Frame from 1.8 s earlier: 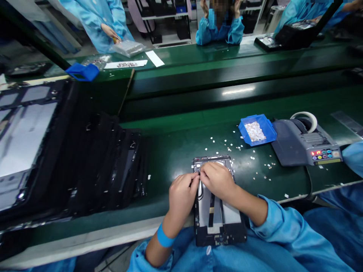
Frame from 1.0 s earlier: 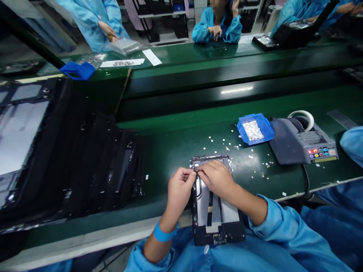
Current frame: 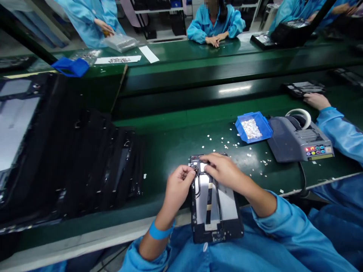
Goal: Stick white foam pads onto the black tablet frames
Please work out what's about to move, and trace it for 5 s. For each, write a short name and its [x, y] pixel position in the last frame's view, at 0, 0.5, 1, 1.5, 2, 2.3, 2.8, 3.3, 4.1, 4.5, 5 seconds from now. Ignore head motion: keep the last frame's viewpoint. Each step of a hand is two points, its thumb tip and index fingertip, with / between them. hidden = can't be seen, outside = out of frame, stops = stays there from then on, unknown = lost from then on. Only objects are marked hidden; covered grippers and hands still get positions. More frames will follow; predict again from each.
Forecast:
small piece of white tape: hidden hidden hidden hidden hidden hidden hidden hidden [311, 161] [275, 162] [209, 162]
left hand: [194, 170]/[193, 173] [187, 169]/[192, 170] [188, 170]/[192, 167] [188, 169]/[193, 165] [187, 173]/[192, 167] [184, 171]/[190, 166] [186, 170]/[192, 165] [189, 172]/[194, 164] [188, 167]/[194, 161] [194, 170]/[197, 164] [189, 168]/[190, 171]
right hand: [207, 165]/[201, 162] [202, 168]/[195, 162] [200, 161]/[199, 164] [199, 163]/[198, 164] [199, 163]/[197, 163] [201, 168]/[194, 167] [202, 172]/[193, 169] [209, 168]/[199, 163] [315, 158]/[309, 162] [277, 163]/[276, 167] [212, 165]/[206, 165]

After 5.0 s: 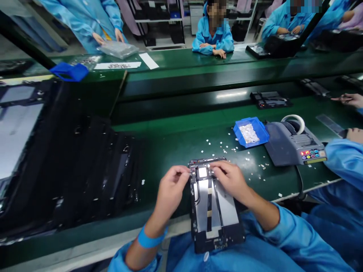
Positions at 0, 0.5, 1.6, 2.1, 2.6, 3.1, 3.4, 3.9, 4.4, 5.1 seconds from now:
black tablet frame: [214, 206] [214, 206] [214, 206] [214, 206] [214, 206] [214, 206] [214, 203] outside hidden outside
left hand: [190, 173]/[190, 176] [192, 179]/[194, 181] [195, 166]/[196, 170] [196, 166]/[196, 170] [195, 169]/[192, 164] [191, 177]/[186, 166] [197, 195]/[189, 176] outside unknown
right hand: [212, 170]/[206, 169] [206, 169]/[199, 167] [207, 169]/[200, 167] [207, 169]/[200, 167] [207, 169]/[198, 166] [221, 165]/[216, 159] [229, 198]/[224, 184] [87, 147]/[99, 138] outside/[15, 99] [54, 182]/[77, 150]

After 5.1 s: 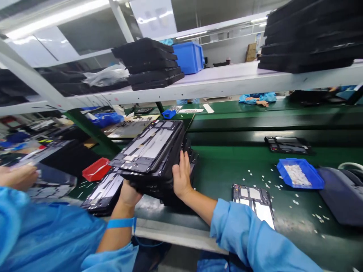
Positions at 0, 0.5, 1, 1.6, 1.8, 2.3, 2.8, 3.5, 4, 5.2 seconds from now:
left hand: [130, 165]/[143, 162] [201, 204]/[203, 200] [234, 186]/[237, 187] [238, 189]/[238, 189] [236, 188]/[237, 190] [236, 191]/[237, 192] [238, 188]/[234, 189] [238, 193]/[239, 193] stops
right hand: [174, 165]/[181, 152] [257, 186]/[250, 182] [258, 196]/[252, 192] [240, 189]/[237, 185] [242, 190]/[239, 190] [253, 187]/[250, 190] [262, 185]/[260, 187] [244, 193]/[242, 194] [286, 177]/[284, 179] [272, 178]/[270, 180]

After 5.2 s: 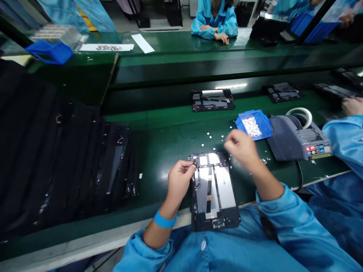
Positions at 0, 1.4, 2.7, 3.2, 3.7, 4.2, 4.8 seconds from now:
small piece of white tape: hidden hidden hidden hidden hidden [247, 166] [201, 161]
left hand: [194, 165]/[193, 165] [189, 166]/[196, 160] [187, 161]/[194, 160] [197, 155]/[192, 155] [196, 157]/[192, 157] [193, 157]/[192, 158] [201, 168]/[198, 162]
right hand: [229, 141]/[227, 143] [201, 154]/[202, 157] [206, 163]/[196, 162] [276, 164]/[273, 160] [306, 155]/[309, 163] [247, 168]/[248, 172] [201, 162]/[201, 165]

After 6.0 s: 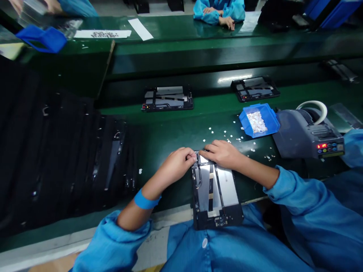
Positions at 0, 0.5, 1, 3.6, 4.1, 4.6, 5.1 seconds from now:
black tablet frame: [167, 97] [167, 97] [167, 97] hidden [220, 76] [219, 78] [200, 153]
black tablet frame: [255, 88] [255, 88] [255, 88] [255, 88] [255, 88] [220, 86] [200, 165]

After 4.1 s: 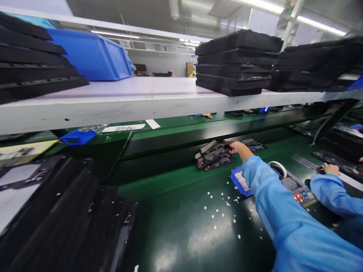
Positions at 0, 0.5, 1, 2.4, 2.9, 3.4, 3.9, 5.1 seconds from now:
black tablet frame: [213, 153] [212, 153] [210, 223] outside stops
black tablet frame: [220, 161] [213, 160] [211, 236] outside stops
right hand: [218, 143]/[220, 142] [223, 144]/[223, 146] [230, 240]/[224, 226] [202, 239]/[200, 242] [204, 246]/[201, 249] [220, 227]/[219, 231] [221, 221]/[219, 223] [207, 228]/[210, 233]

